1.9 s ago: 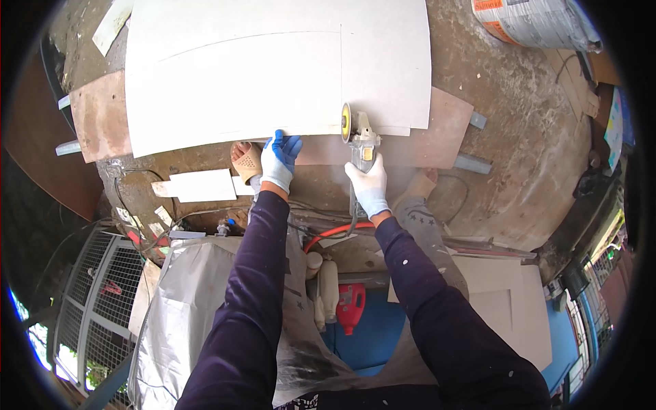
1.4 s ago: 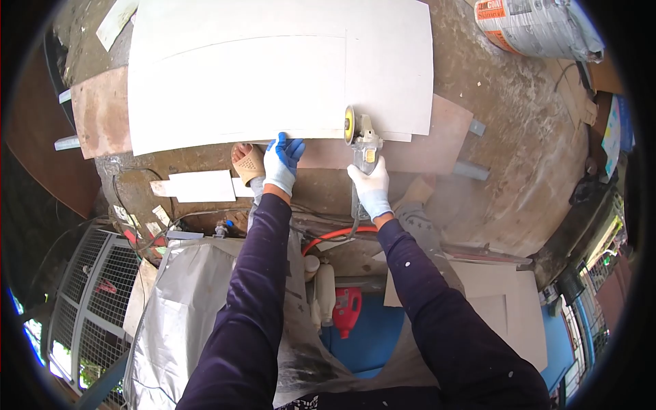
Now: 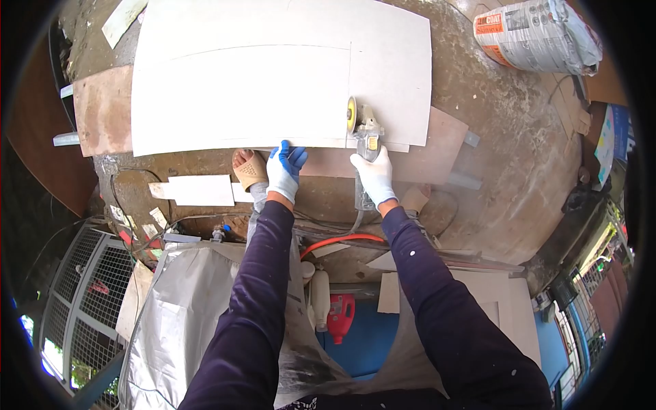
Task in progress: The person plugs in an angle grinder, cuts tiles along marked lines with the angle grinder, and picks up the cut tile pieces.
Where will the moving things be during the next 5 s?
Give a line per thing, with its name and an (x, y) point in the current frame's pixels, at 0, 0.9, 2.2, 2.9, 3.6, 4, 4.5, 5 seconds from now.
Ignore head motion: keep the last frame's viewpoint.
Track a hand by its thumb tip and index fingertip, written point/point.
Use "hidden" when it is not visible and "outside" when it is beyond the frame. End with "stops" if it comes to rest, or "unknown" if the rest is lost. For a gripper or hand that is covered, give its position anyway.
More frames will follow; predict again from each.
angle grinder with yellow disc: (367, 136) (368, 121) (372, 99) (371, 87) (371, 82) (370, 81) (369, 80) (384, 90)
large white tile sheet: (282, 70) (282, 67) (282, 65) (278, 65) (276, 65) (276, 65) (278, 65) (262, 70)
right hand: (356, 157)/(369, 150) (354, 142)/(370, 139) (357, 118)/(371, 118) (357, 107)/(370, 106) (357, 101)/(370, 101) (359, 100)/(371, 97) (359, 99)/(372, 96) (398, 90)/(380, 92)

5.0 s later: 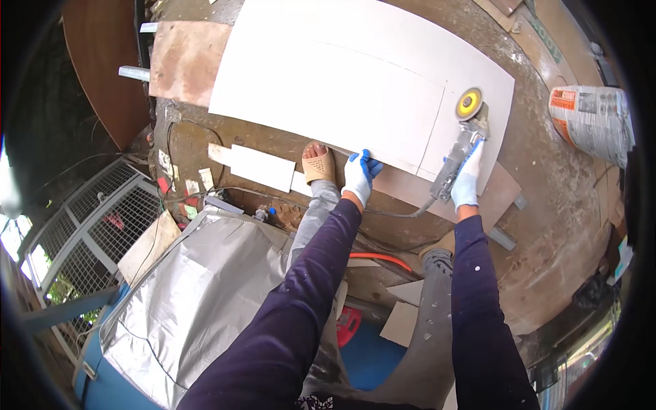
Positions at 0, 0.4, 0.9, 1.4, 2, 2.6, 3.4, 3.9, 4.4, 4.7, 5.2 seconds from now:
angle grinder with yellow disc: (468, 136) (475, 174) (468, 148) (386, 67) (389, 48) outside outside outside (239, 3) (243, 22) (184, 84)
large white tile sheet: (364, 78) (354, 75) (338, 55) (315, 49) (309, 37) (327, 39) (316, 43) (308, 41) (311, 43) (330, 48) (330, 48)
left hand: (364, 149)/(364, 151) (366, 147)/(368, 149) (312, 134)/(313, 132) (278, 122)/(279, 120) (278, 108)/(280, 106) (277, 94)/(280, 98) (270, 96)/(276, 102) (269, 96)/(276, 101) (274, 95)/(280, 98) (274, 129)/(287, 127) (264, 217)/(268, 207)
right hand: (481, 141)/(464, 137) (489, 176)/(474, 171) (450, 151)/(460, 146) (372, 79)/(387, 77) (379, 64)/(391, 54) (355, 2)/outside (252, 13)/outside outside (237, 16)/(255, 6) (233, 35)/(252, 26) (181, 101)/(209, 85)

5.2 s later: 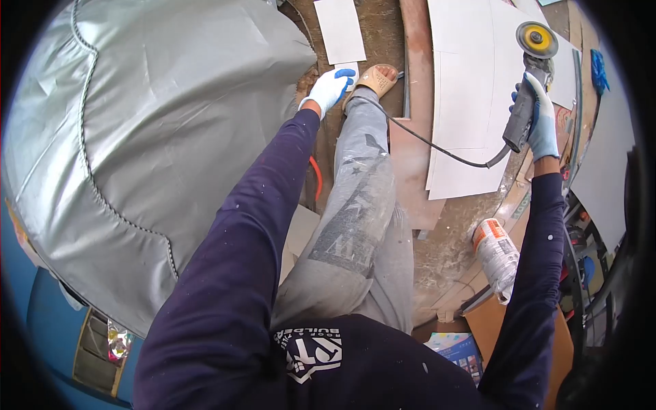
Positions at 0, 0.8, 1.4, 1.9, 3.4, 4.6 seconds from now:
angle grinder with yellow disc: (533, 74) (508, 159) (500, 174) (502, 156) (341, 224) (342, 207)
left hand: (346, 79)/(353, 75) (296, 274)/(299, 270) (187, 268)/(195, 257) (266, 261)/(273, 257) (324, 235)/(322, 233) (331, 240)/(332, 219)
right hand: (527, 74)/(522, 80) (501, 159)/(496, 160) (492, 174)/(487, 173) (492, 150)/(485, 152) (337, 225)/(342, 221) (336, 208)/(341, 201)

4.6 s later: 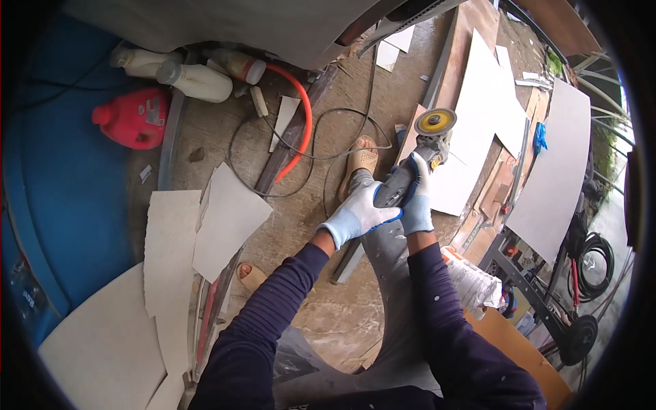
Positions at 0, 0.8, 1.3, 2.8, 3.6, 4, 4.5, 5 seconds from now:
angle grinder with yellow disc: (420, 159) (431, 143) (438, 148) (583, 170) (538, 115) (529, 97) (519, 78) (517, 76)
left hand: (400, 211)/(384, 184) (251, 123)/(244, 113) (264, 110)/(262, 112) (477, 69)/(475, 65) (490, 58)/(483, 42) (481, 49)/(474, 41) stops
right hand: (416, 157)/(409, 156) (426, 149)/(418, 151) (431, 153)/(425, 156) (583, 167)/(577, 171) (534, 115)/(532, 119) (525, 96)/(524, 100) (514, 79)/(514, 82) (513, 78)/(512, 80)

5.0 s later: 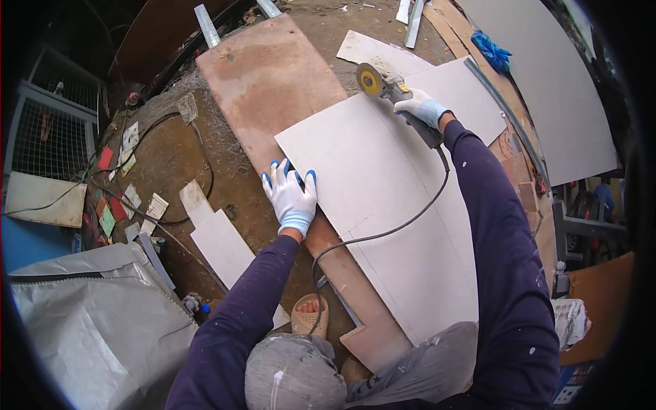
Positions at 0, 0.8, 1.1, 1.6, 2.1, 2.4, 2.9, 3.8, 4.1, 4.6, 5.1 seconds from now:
angle grinder with yellow disc: (397, 91) (391, 91) (391, 93) (397, 100) (404, 108) (404, 112) (410, 121) (423, 135) (422, 138) (428, 147) (432, 154)
right hand: (396, 108)/(400, 104) (391, 107)/(395, 101) (392, 109)/(397, 103) (397, 116)/(401, 108) (404, 127)/(408, 120) (406, 129)/(409, 121) (412, 138)/(415, 127) (425, 153)/(427, 143) (424, 157)/(427, 147) (430, 165)/(433, 150) (433, 174)/(435, 161)

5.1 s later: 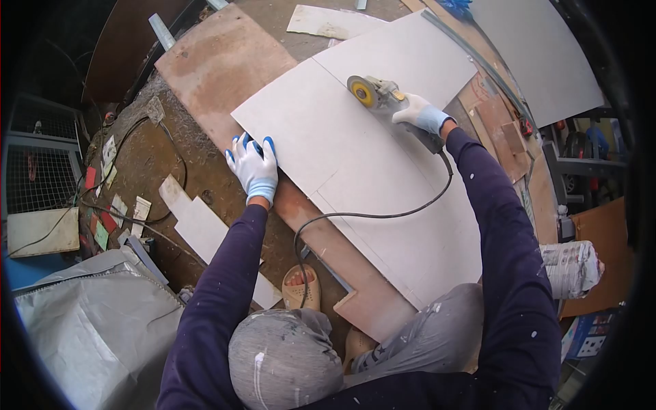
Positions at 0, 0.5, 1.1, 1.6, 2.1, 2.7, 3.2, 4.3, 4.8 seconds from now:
angle grinder with yellow disc: (392, 100) (397, 107) (403, 114) (407, 119) (415, 127) (420, 134) (426, 141) (439, 157) (445, 164)
right hand: (396, 119)/(398, 108) (402, 125)/(403, 114) (408, 132)/(410, 120) (414, 138)/(414, 122) (421, 144)/(419, 127) (427, 152)/(425, 136) (432, 159)/(430, 143) (446, 174)/(444, 156) (451, 183)/(450, 165)

